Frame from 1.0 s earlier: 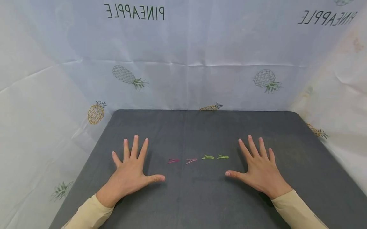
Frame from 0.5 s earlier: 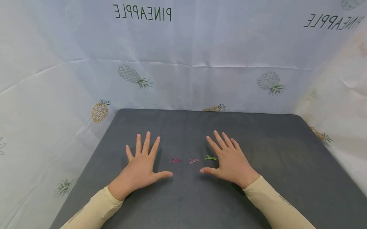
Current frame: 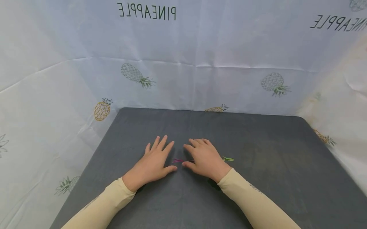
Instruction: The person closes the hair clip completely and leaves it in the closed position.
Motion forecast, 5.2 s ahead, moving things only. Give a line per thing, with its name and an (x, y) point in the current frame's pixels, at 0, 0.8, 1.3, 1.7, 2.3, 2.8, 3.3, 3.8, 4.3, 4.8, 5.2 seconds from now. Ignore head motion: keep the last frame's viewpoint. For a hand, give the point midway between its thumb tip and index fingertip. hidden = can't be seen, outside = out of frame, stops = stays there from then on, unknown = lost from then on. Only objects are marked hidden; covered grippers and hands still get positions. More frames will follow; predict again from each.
left hand: (174, 157) (178, 167) (177, 168) (176, 167) (178, 163) (177, 161) stops
right hand: (183, 157) (181, 164) (182, 165) (183, 163) (183, 161) (182, 161) (181, 160) stops

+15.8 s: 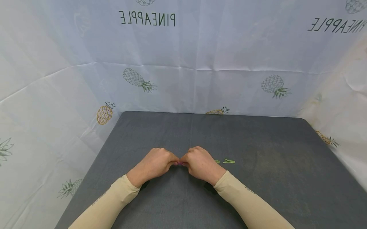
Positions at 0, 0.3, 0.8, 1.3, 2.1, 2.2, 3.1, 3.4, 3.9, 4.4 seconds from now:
left hand: (177, 167) (177, 168) (180, 167) (178, 168) (191, 166) (193, 167) (195, 167) (195, 166) stops
right hand: (181, 166) (180, 165) (180, 165) (185, 164) (199, 165) (200, 165) (201, 164) stops

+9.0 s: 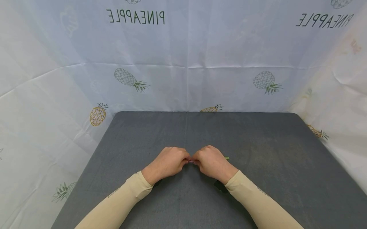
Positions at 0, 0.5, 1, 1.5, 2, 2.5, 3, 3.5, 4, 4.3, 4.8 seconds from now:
left hand: (189, 164) (188, 163) (189, 163) (190, 164) (191, 161) (206, 161) stops
right hand: (192, 165) (193, 163) (193, 162) (196, 162) (208, 157) (212, 160) stops

